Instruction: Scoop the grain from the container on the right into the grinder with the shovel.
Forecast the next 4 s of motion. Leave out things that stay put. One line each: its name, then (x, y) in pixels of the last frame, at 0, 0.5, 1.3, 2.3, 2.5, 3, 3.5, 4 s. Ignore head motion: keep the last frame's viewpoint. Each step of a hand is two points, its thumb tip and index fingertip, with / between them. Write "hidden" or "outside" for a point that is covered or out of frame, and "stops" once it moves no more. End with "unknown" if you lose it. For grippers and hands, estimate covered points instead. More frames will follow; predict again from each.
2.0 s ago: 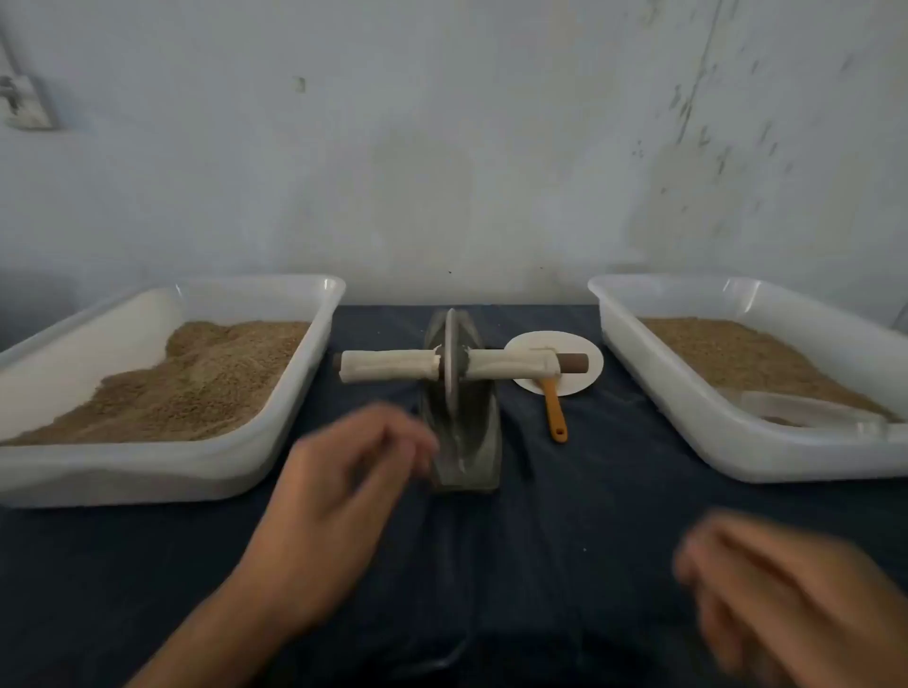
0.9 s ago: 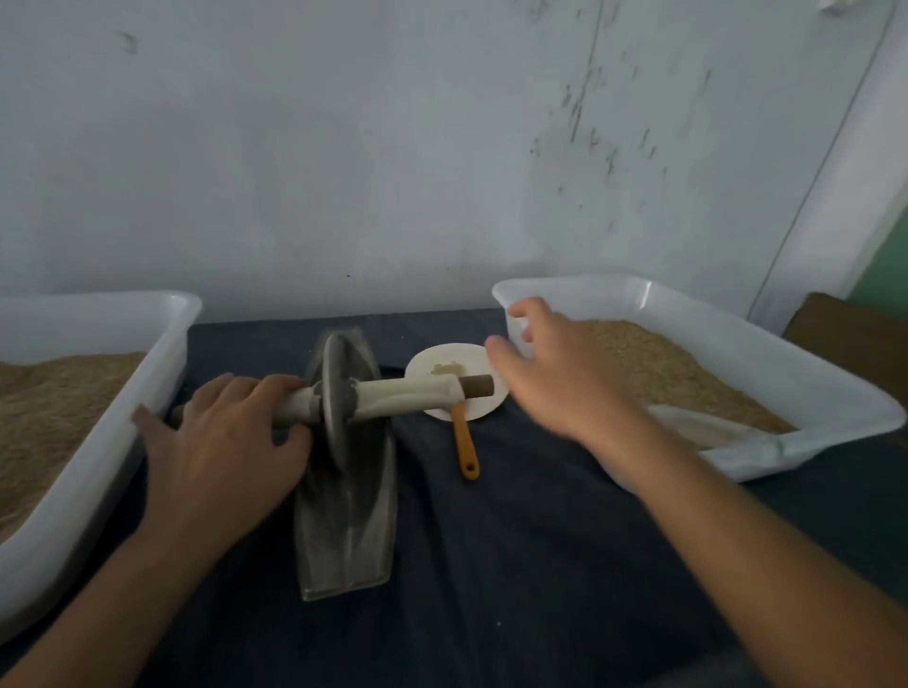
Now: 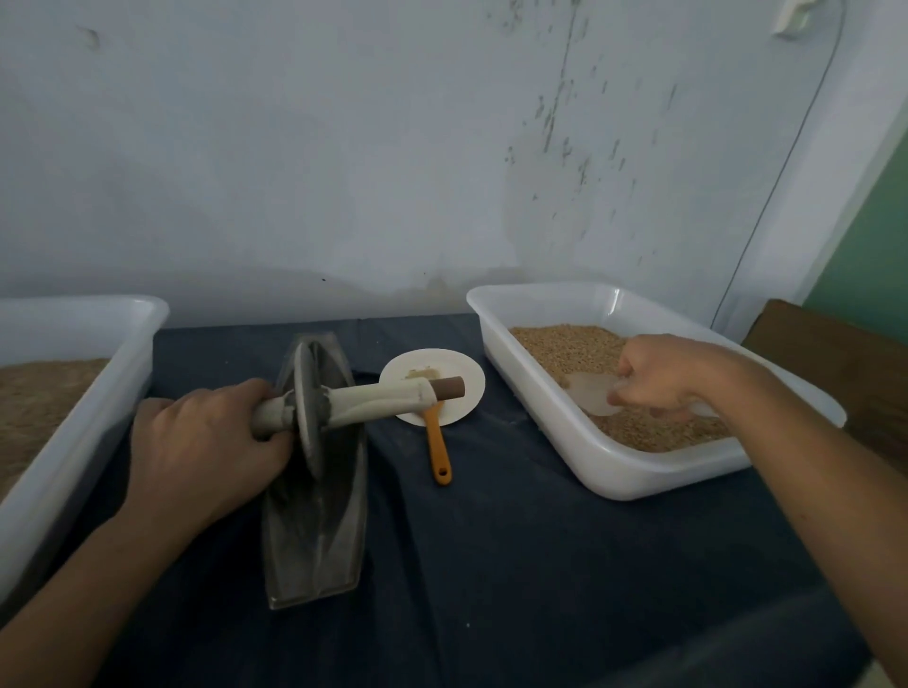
metal grinding wheel with wrapped wooden handle: (309, 409) (306, 412) (297, 416) (280, 363) (260, 348) (264, 346) (267, 350) (272, 350)
clear plastic scoop: (607, 394) (634, 379) (590, 361) (534, 312) (479, 334) (388, 393) (351, 397) (329, 380)
left hand: (290, 425)/(277, 423) (288, 424)/(274, 415) (284, 412)/(277, 403) (274, 398)/(262, 377) (250, 382)/(236, 365) stops
right hand: (612, 399)/(634, 398) (647, 374)/(672, 373) (603, 366)/(622, 379) (565, 312)/(562, 324) (518, 333)/(512, 340) (421, 377)/(421, 378) (392, 350)/(393, 354) (392, 321)/(398, 354)

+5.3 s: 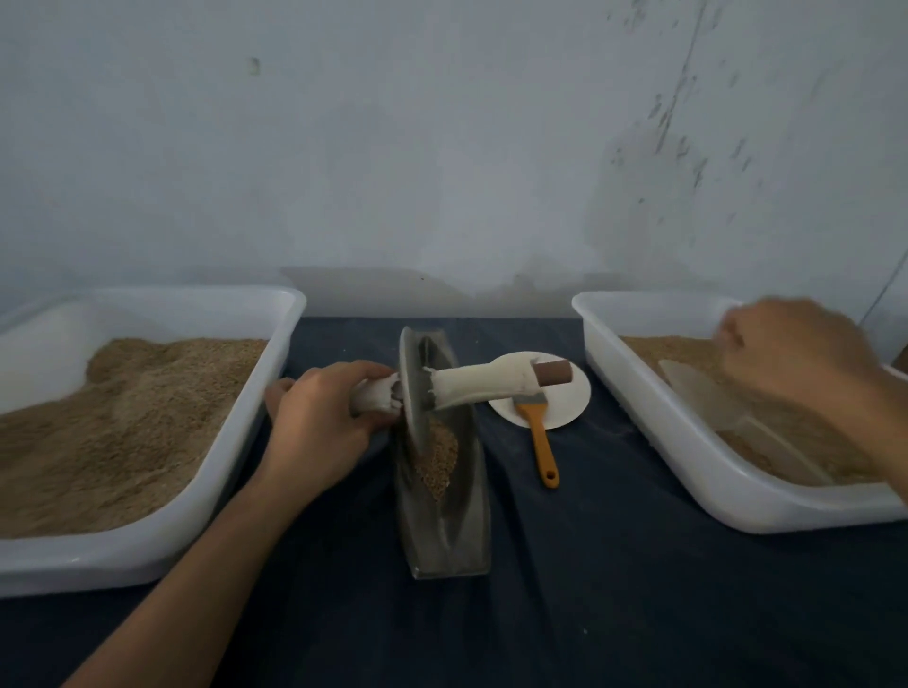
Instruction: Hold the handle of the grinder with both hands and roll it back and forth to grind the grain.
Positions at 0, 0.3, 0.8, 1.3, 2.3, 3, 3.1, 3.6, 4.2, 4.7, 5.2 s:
metal grinding wheel with wrapped wooden handle: (414, 392) (428, 400) (429, 404) (432, 394) (434, 377) (428, 372) (433, 392) (435, 380) (434, 411) (434, 417) (432, 371)
left hand: (390, 404)/(395, 371) (386, 416)/(405, 375) (388, 379)/(379, 407) (393, 380)/(385, 390) (397, 341)/(381, 365) (394, 350)/(386, 365) (397, 367)/(382, 392) (397, 350)/(383, 374) (395, 392)/(375, 421) (395, 393)/(375, 433) (389, 340)/(374, 368)
right hand: (732, 329)/(743, 353) (453, 352)/(494, 395) (480, 363)/(501, 395) (482, 352)/(503, 387) (485, 348)/(501, 372) (480, 337)/(496, 372) (485, 360)/(503, 390) (489, 361)/(498, 370) (489, 374)/(508, 412) (491, 383)/(508, 420) (487, 342)/(492, 360)

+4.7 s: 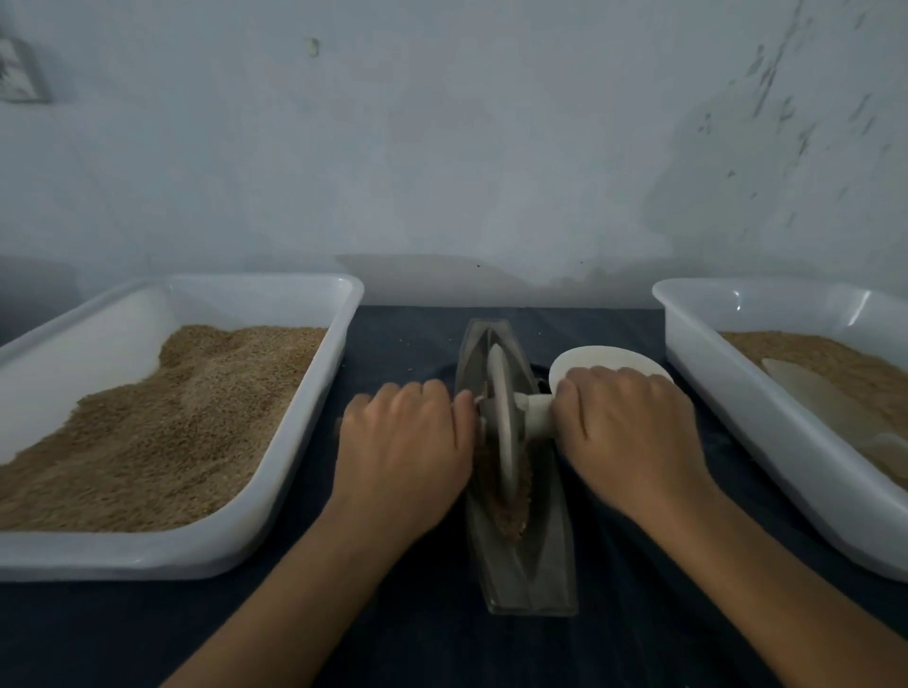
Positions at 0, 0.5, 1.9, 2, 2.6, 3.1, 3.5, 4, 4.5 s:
metal grinding wheel with wrapped wooden handle: (504, 417) (497, 364) (496, 364) (495, 367) (504, 366) (499, 422) (504, 379) (499, 386) (507, 427)
left hand: (461, 388)/(438, 431) (452, 329)/(435, 359) (457, 330)/(440, 354) (455, 333)/(437, 359) (459, 329)/(443, 360) (458, 390)/(444, 381) (458, 334)/(442, 369) (464, 348)/(453, 356) (473, 405)/(450, 422)
right hand: (570, 381)/(588, 422) (559, 333)/(565, 354) (559, 330)/(569, 363) (559, 334)/(567, 368) (562, 343)/(568, 361) (565, 380)/(582, 435) (564, 365)/(563, 368) (557, 345)/(568, 393) (575, 388)/(587, 429)

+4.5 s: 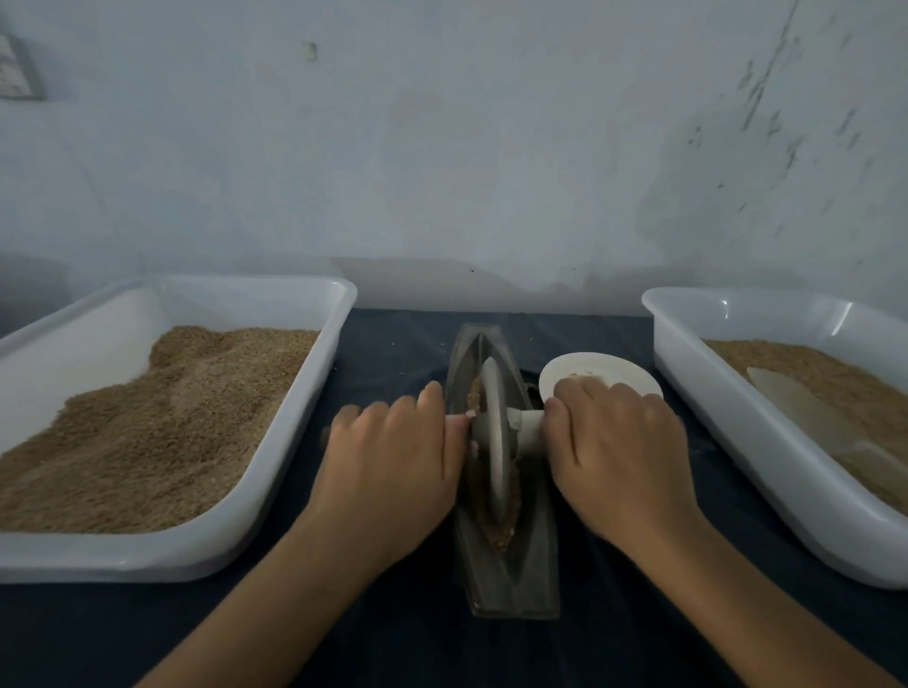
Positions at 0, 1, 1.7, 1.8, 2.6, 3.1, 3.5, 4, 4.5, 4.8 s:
metal grinding wheel with wrapped wooden handle: (497, 433) (496, 382) (493, 382) (498, 381) (497, 388) (487, 383) (486, 423) (491, 377) (493, 428) (492, 380)
left hand: (463, 410)/(440, 427) (440, 340)/(420, 375) (435, 356)/(427, 370) (444, 349)/(432, 366) (435, 351)/(427, 372) (427, 346)/(420, 368) (430, 398)/(422, 427) (437, 345)/(428, 371) (426, 399)/(421, 442) (434, 345)/(422, 373)
right hand: (563, 395)/(575, 435) (546, 349)/(561, 383) (548, 349)/(561, 385) (554, 359)/(563, 375) (550, 365)/(567, 390) (545, 346)/(561, 390) (555, 384)/(569, 423) (540, 348)/(556, 369) (559, 388)/(567, 427) (543, 349)/(556, 375)

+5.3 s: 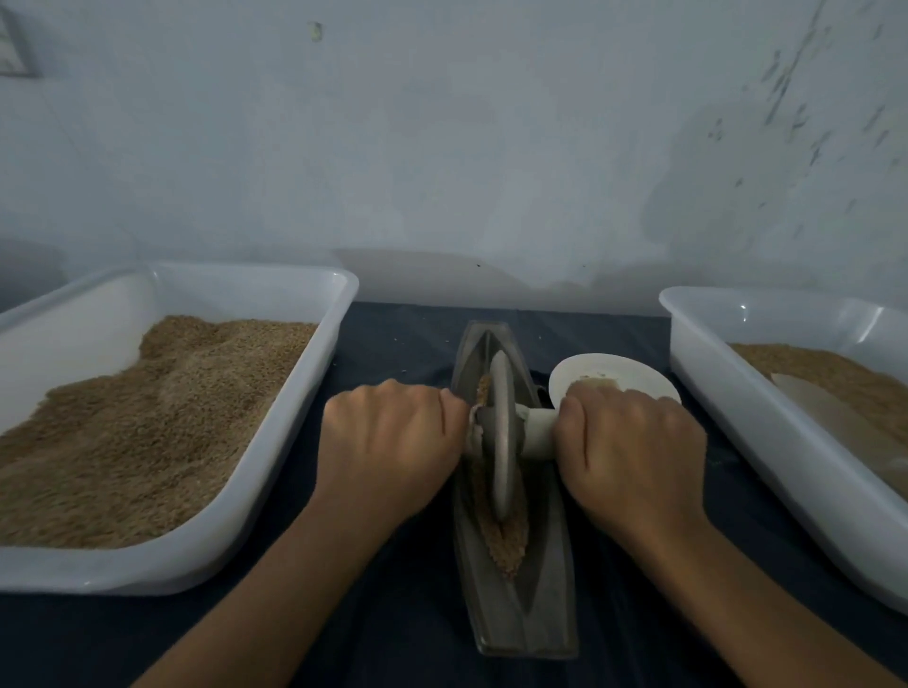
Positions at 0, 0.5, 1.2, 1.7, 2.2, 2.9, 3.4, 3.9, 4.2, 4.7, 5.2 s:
metal grinding wheel with wrapped wooden handle: (502, 431) (507, 422) (509, 390) (499, 395) (503, 418) (498, 379) (507, 433) (497, 387) (512, 442) (503, 381) (498, 416)
left hand: (428, 400)/(419, 434) (432, 404)/(432, 426) (445, 351)/(438, 370) (440, 353)/(426, 377) (432, 382)/(429, 417) (444, 334)/(427, 370) (439, 391)/(432, 430) (446, 347)/(422, 377) (440, 397)/(427, 446) (450, 326)/(426, 358) (418, 382)/(413, 427)
right hand: (578, 391)/(588, 438) (576, 387)/(585, 429) (560, 373)/(574, 391) (561, 356)/(577, 407) (576, 380)/(591, 428) (554, 340)/(570, 374) (586, 399)/(593, 444) (552, 346)/(570, 386) (588, 404)/(596, 455) (561, 350)/(570, 382) (570, 371)/(581, 425)

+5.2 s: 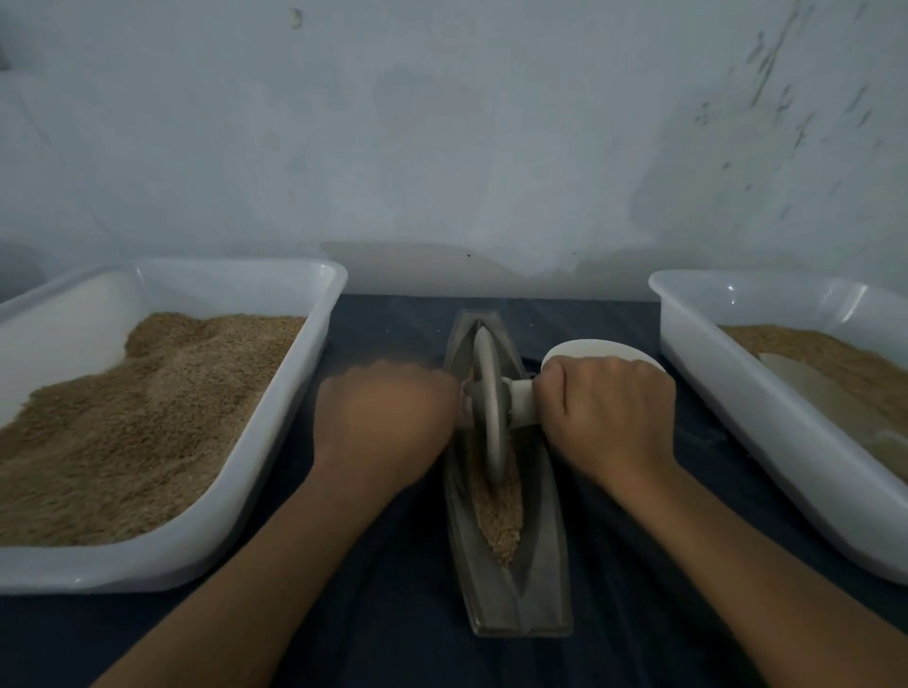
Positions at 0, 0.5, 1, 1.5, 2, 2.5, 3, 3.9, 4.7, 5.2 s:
metal grinding wheel with wrapped wooden handle: (491, 403) (488, 394) (491, 397) (496, 404) (492, 373) (503, 422) (491, 369) (493, 381) (479, 373) (492, 385)
left hand: (410, 371)/(407, 416) (431, 360)/(418, 391) (431, 370)/(423, 395) (425, 381)/(419, 411) (430, 340)/(420, 364) (443, 385)/(424, 421) (427, 338)/(420, 357) (429, 349)/(422, 381) (420, 333)/(414, 351) (441, 352)/(427, 337)
right hand: (561, 356)/(574, 409) (561, 353)/(572, 403) (561, 356)/(577, 411) (565, 366)/(580, 413) (551, 336)/(566, 374) (574, 381)/(583, 423) (549, 332)/(564, 369) (554, 342)/(565, 391) (548, 326)/(556, 369) (557, 349)/(561, 398)

